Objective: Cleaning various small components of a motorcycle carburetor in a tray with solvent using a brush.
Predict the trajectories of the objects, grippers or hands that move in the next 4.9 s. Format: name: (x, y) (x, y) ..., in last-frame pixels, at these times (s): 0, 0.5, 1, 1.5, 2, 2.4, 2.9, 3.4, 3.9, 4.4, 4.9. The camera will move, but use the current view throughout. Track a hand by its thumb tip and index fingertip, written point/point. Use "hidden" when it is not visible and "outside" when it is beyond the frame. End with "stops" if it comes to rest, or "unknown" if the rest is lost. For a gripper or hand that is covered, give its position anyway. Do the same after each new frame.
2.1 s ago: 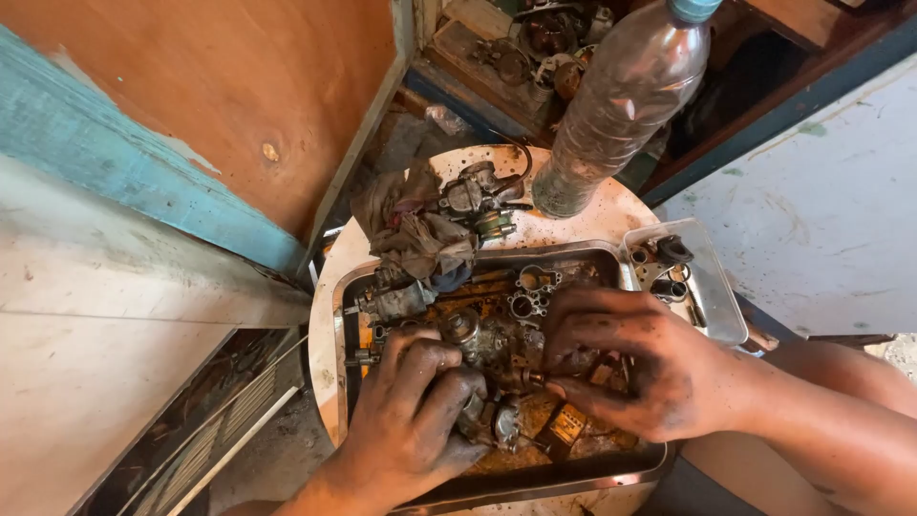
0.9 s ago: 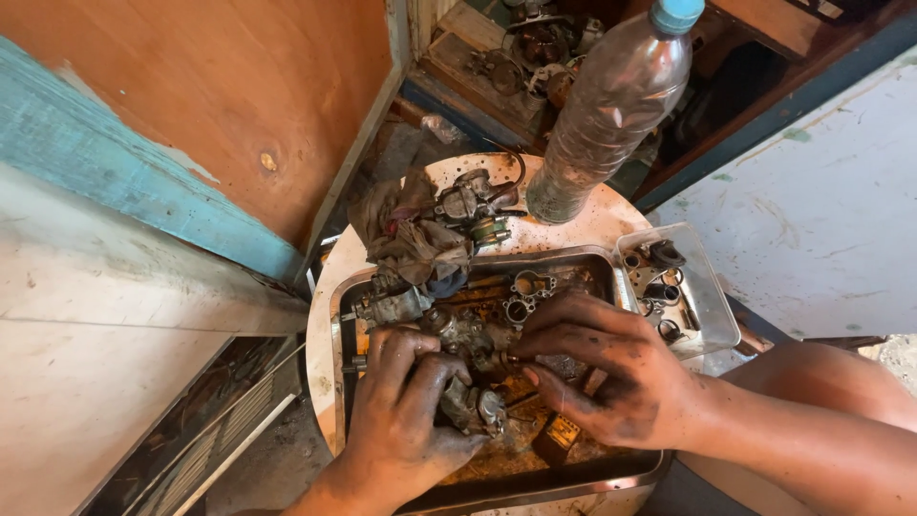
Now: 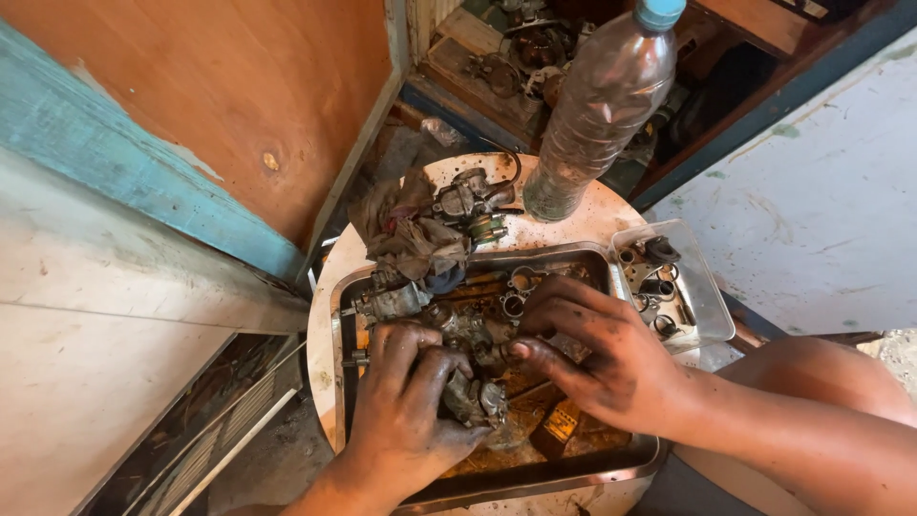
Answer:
left hand: (504, 419)/(459, 363) (496, 417)/(458, 365) (495, 413)/(456, 362) (501, 419)/(453, 359) (495, 412)/(452, 362) (502, 421)/(456, 365) (499, 420)/(454, 362) (492, 419)/(454, 365) (484, 422)/(456, 368) (485, 418)/(458, 369) (470, 426)/(454, 365)

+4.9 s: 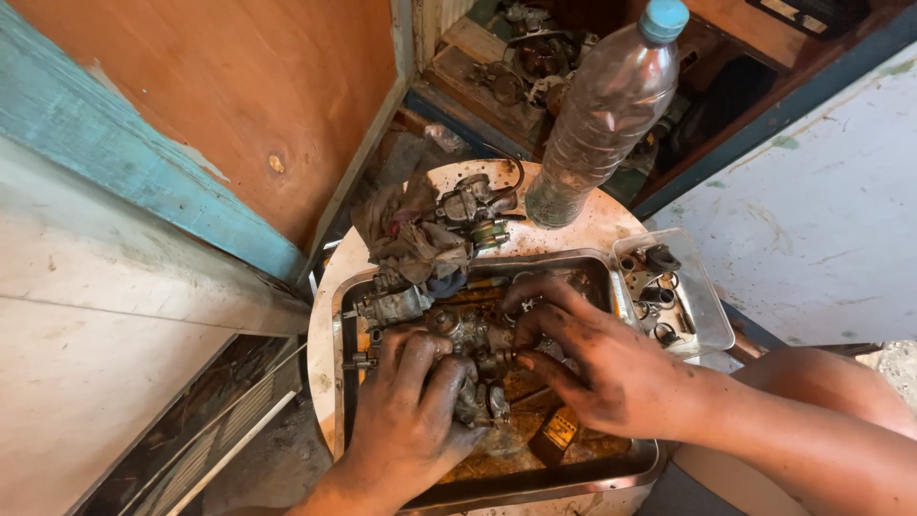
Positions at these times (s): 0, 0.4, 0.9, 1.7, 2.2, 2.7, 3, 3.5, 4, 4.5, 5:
grimy metal carburetor body: (479, 365) (481, 364) (480, 365) (478, 366) (478, 366) (481, 367) (482, 368) (480, 367) (476, 379) (464, 398) (418, 379)
left hand: (470, 430)/(455, 368) (474, 426)/(460, 369) (489, 423)/(460, 366) (500, 415)/(460, 363) (497, 421)/(457, 366) (497, 424)/(460, 366) (498, 424)/(458, 368) (504, 438)/(462, 359) (504, 436)/(456, 375) (484, 463)/(447, 379) (464, 448)/(401, 360)
right hand: (522, 362)/(518, 355) (525, 357)/(521, 335) (523, 356)/(520, 352) (522, 342)/(512, 336) (519, 358)/(518, 347) (518, 361)/(517, 349) (523, 364)/(524, 348) (522, 362)/(518, 355) (514, 376)/(516, 371) (518, 357)/(503, 355) (509, 439)/(459, 419)

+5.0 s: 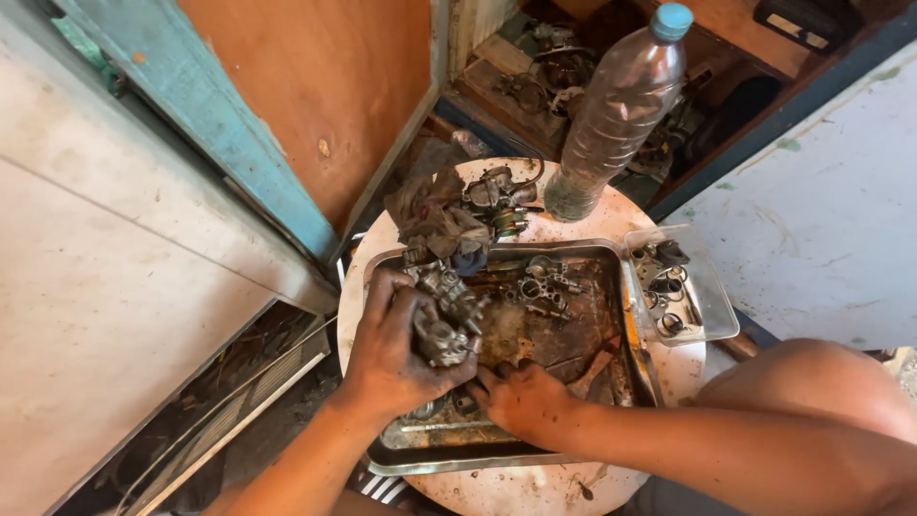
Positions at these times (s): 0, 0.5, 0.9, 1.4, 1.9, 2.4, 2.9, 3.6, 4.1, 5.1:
grimy metal carburetor body: (444, 315) (496, 352) (524, 367) (517, 358) (521, 324) (530, 339) (530, 342) (530, 334) (532, 344) (538, 340)
wooden-handled screwdriver: hidden (659, 237) (668, 234) (644, 225) (600, 231) (595, 229) (595, 230) (610, 233) (612, 233) (621, 233)
left hand: (482, 375)/(430, 300) (526, 375)/(494, 337) (540, 401)/(509, 338) (541, 389)/(506, 338) (540, 340)/(533, 293) (521, 332)/(538, 308) (526, 337)/(541, 315) (538, 329)/(547, 308) (533, 339)/(548, 315) (542, 330)/(559, 312)
right hand: (519, 401)/(473, 380) (648, 259)/(652, 204) (664, 236)/(674, 190) (641, 242)/(640, 191) (605, 239)/(588, 222) (598, 240)/(582, 226) (598, 245)/(579, 230) (603, 259)/(629, 213) (654, 245)/(624, 223) (646, 238)/(616, 222)

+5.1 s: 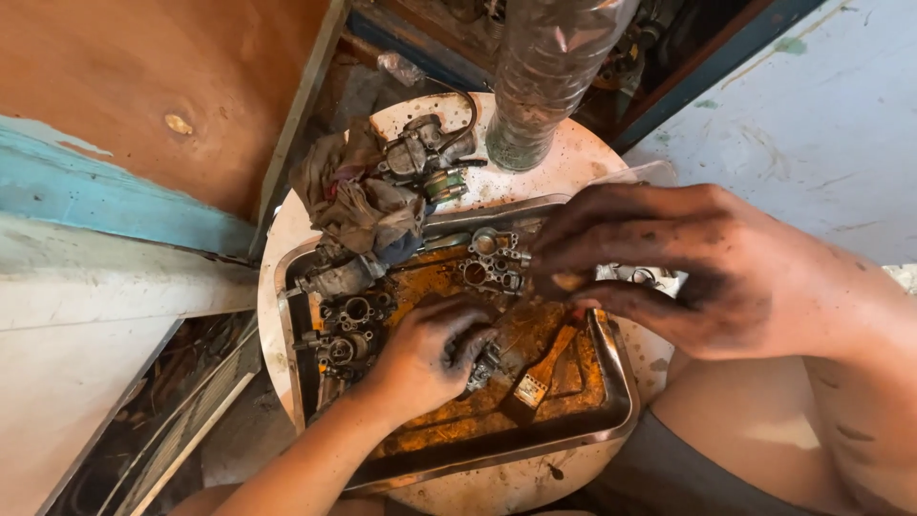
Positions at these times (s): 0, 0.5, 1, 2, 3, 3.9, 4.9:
wooden-handled screwdriver: (547, 288) (546, 283) (534, 285) (543, 296) (536, 289) (535, 302) (529, 312)
right hand: (585, 295)/(540, 269) (586, 286)/(534, 262) (571, 298)/(523, 285) (555, 326)/(513, 272) (534, 327)/(541, 273) (537, 324)/(513, 298) (559, 306)/(507, 294)

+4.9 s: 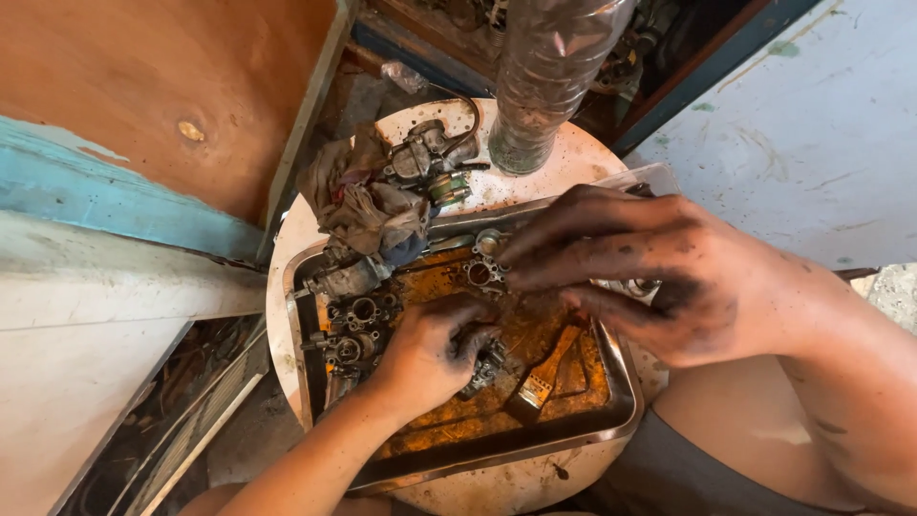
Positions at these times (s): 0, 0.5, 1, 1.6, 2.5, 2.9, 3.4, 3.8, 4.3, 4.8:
right hand: (562, 293)/(512, 281) (550, 322)/(509, 288) (547, 366)/(505, 303) (534, 322)/(511, 270) (552, 308)/(494, 277) (566, 294)/(509, 296) (530, 337)/(521, 278) (546, 319)/(495, 277) (574, 292)/(500, 287) (566, 327)/(517, 289)

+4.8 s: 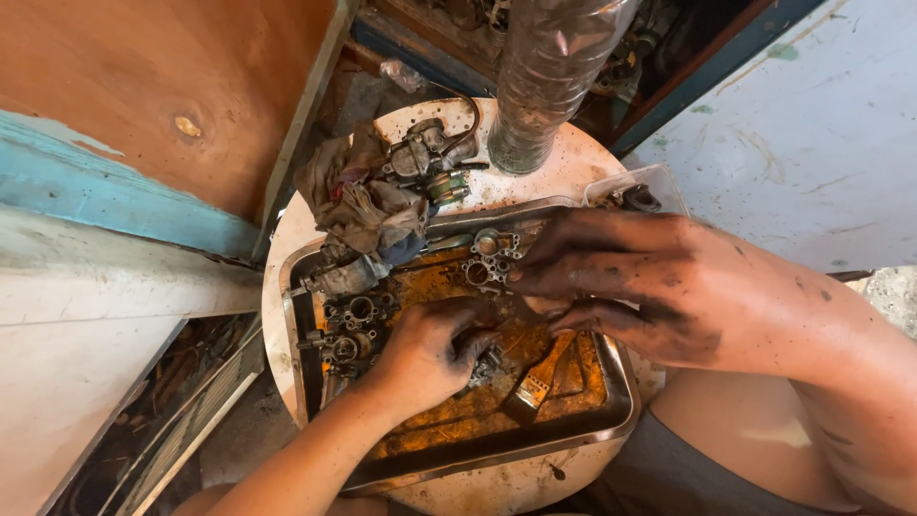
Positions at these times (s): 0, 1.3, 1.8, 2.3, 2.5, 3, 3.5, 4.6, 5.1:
wooden-handled screwdriver: (539, 305) (551, 298) (554, 295) (579, 299) (577, 308) (560, 312) (578, 298) (575, 299) (549, 305)
left hand: (487, 335)/(499, 328) (496, 358)/(480, 308) (493, 361)/(485, 307) (493, 362)/(487, 314) (494, 367)/(487, 315) (490, 366)/(498, 325) stops
right hand: (565, 325)/(517, 286) (579, 317)/(533, 279) (560, 333)/(560, 292) (594, 309)/(558, 281) (599, 333)/(546, 293) (555, 341)/(549, 307) (646, 311)/(577, 258) (632, 330)/(548, 254) (600, 291)/(568, 287)

